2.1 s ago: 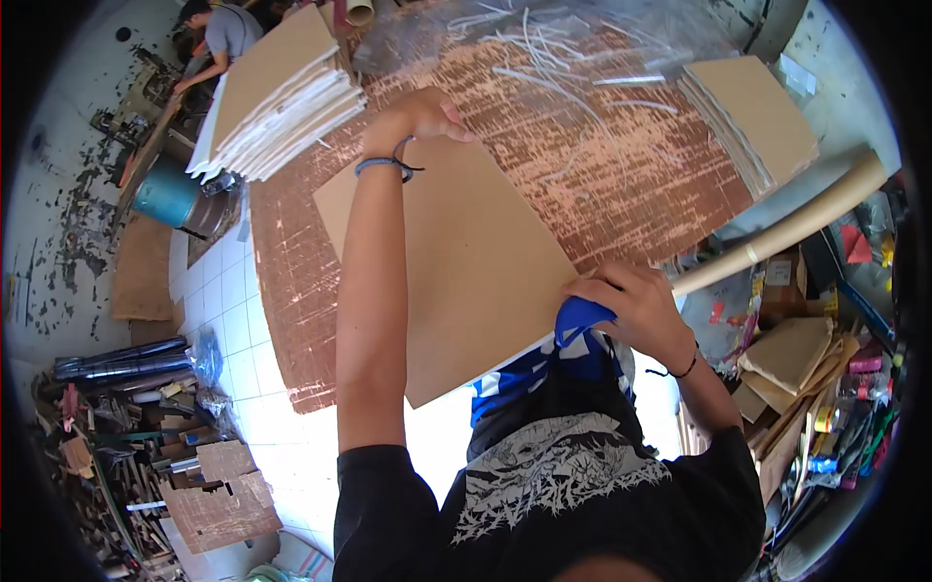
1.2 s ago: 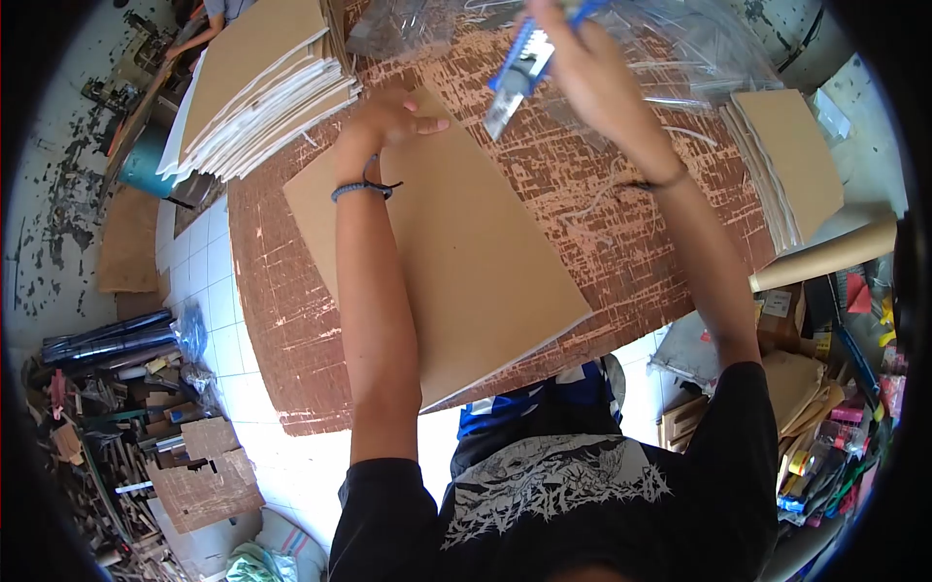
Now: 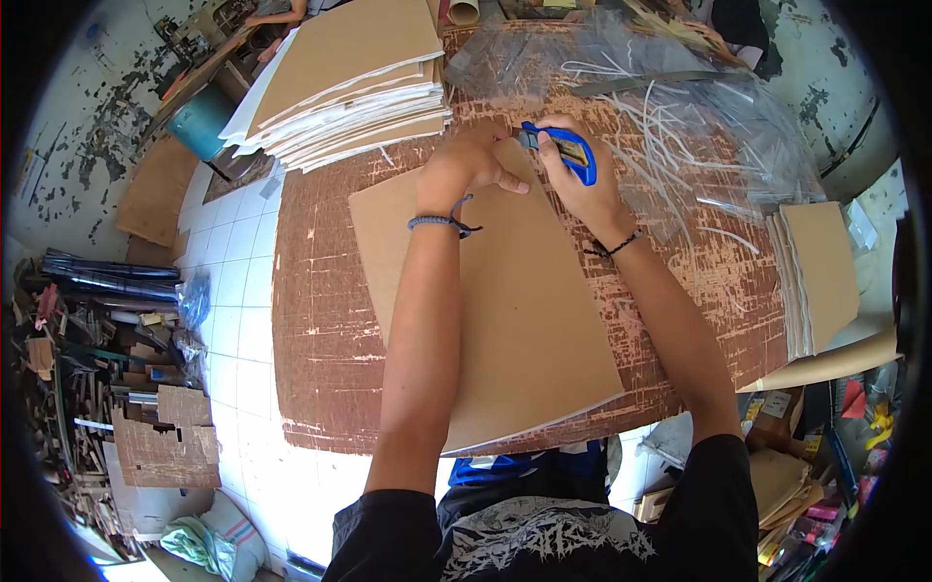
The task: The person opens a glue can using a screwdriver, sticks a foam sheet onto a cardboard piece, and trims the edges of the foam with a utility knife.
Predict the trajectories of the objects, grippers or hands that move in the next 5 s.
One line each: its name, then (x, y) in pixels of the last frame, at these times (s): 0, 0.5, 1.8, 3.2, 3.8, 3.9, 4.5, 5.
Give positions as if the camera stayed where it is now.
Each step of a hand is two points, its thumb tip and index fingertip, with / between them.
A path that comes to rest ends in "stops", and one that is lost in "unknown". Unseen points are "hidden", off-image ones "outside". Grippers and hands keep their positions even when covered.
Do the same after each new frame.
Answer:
blue utility knife: (561, 150) (557, 162) (572, 155) (580, 186) (606, 245) (618, 256) (634, 265) (622, 287)
left hand: (522, 193)/(497, 140) (528, 226)/(501, 139) (527, 263)/(511, 170) (534, 272)/(512, 172) (538, 270)/(511, 172) (537, 270)/(509, 171) (545, 273)/(512, 174) (555, 282)/(509, 175)
right hand: (539, 140)/(542, 127) (531, 151)/(535, 137) (551, 139)/(559, 132) (565, 172)/(571, 169) (587, 231)/(594, 219) (598, 241)/(604, 226) (611, 253)/(617, 235) (606, 282)/(612, 253)

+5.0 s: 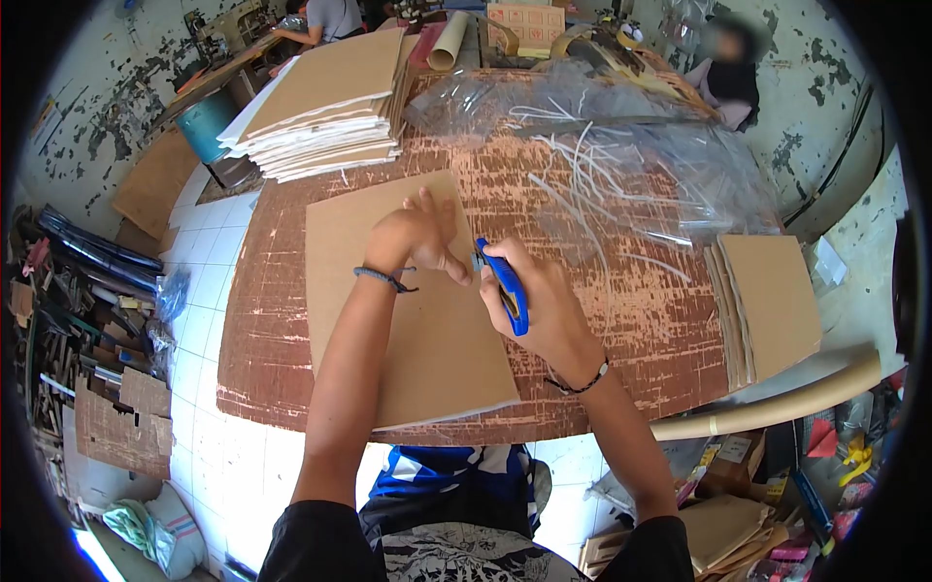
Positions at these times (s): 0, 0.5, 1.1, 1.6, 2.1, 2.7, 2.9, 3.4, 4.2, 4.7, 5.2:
blue utility knife: (504, 288) (526, 326) (532, 356) (542, 384) (549, 412) (552, 422) (554, 422) (546, 424) (555, 467) (566, 480) (603, 337)
left hand: (464, 293)/(440, 200) (461, 286)/(439, 200) (460, 286)/(439, 197) (461, 282)/(438, 206) (457, 277)/(439, 241) (469, 341)/(474, 264) (490, 367)/(474, 276) (488, 392)/(479, 281) (486, 384)/(477, 289) (489, 387)/(487, 293) (469, 290)/(444, 217)
right hand: (489, 283)/(494, 257) (506, 322)/(513, 290) (515, 355)/(523, 321) (526, 384)/(535, 352) (535, 409)/(542, 378) (538, 420)/(550, 393) (538, 421)/(550, 390) (531, 424)/(540, 394) (543, 466)/(551, 439) (552, 477)/(560, 453) (585, 324)/(592, 299)

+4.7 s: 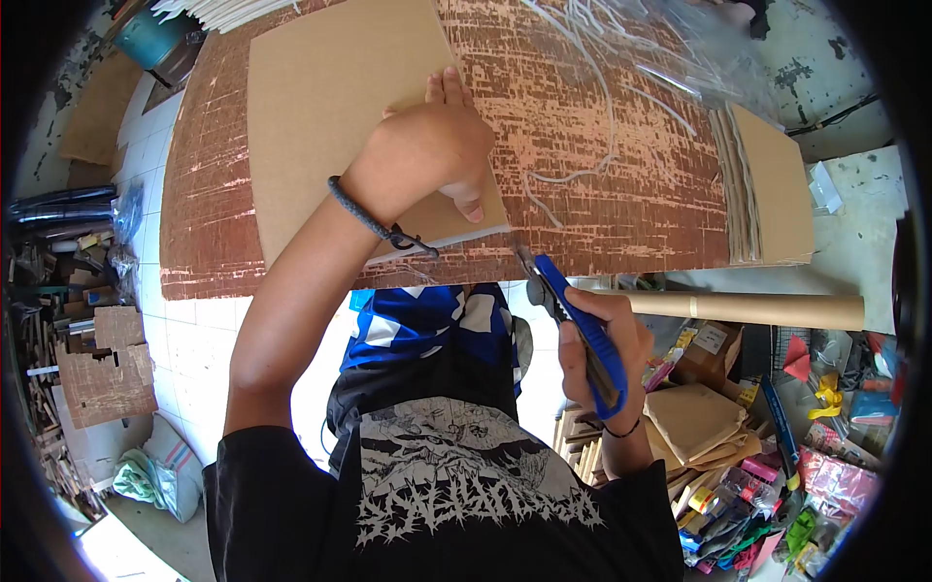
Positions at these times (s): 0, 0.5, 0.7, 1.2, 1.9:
blue utility knife: (578, 330) (635, 133) (543, 7) outside outside
left hand: (470, 216)/(468, 106) (446, 97)/(415, 29) (431, 82)/(407, 2) (426, 73)/(411, 3) (430, 73)/(411, 6)
right hand: (559, 327)/(572, 291) (612, 112)/(620, 85) outside outside outside

